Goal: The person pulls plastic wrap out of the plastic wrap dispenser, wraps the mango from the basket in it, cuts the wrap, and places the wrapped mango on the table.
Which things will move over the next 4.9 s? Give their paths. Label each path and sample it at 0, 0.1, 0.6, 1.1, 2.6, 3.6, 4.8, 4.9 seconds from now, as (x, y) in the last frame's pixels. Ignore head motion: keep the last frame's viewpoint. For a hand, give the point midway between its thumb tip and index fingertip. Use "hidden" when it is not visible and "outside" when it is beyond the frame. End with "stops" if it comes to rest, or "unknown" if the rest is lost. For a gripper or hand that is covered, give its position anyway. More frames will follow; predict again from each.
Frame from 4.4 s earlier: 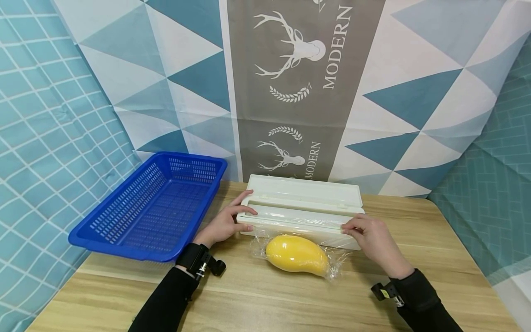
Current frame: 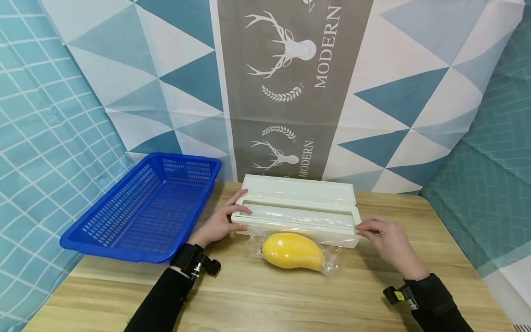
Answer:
yellow mango: (293, 251) (293, 251) (293, 251) (293, 251) (294, 251) (294, 255) (299, 259) (302, 257)
clear plastic wrap sheet: (295, 248) (295, 248) (295, 248) (295, 248) (296, 249) (296, 254) (299, 258) (302, 256)
left hand: (244, 223) (244, 223) (243, 224) (247, 211) (277, 250) (282, 256) (293, 263) (295, 260)
right hand: (356, 234) (355, 235) (355, 234) (348, 228) (314, 251) (309, 262) (303, 263) (303, 258)

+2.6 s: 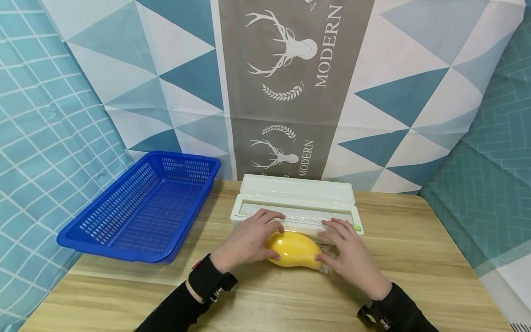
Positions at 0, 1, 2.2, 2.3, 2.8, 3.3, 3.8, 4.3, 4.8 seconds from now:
yellow mango: (294, 250) (294, 254) (299, 258) (301, 256) (307, 242) (309, 237) (306, 246) (308, 246) (309, 241)
clear plastic wrap sheet: (295, 248) (296, 253) (299, 257) (301, 255) (307, 242) (309, 237) (306, 246) (308, 246) (309, 242)
left hand: (277, 249) (281, 254) (293, 262) (295, 259) (298, 249) (297, 243) (301, 248) (301, 248) (295, 238)
right hand: (314, 250) (308, 261) (303, 262) (303, 257) (309, 245) (317, 238) (308, 247) (312, 258) (319, 252)

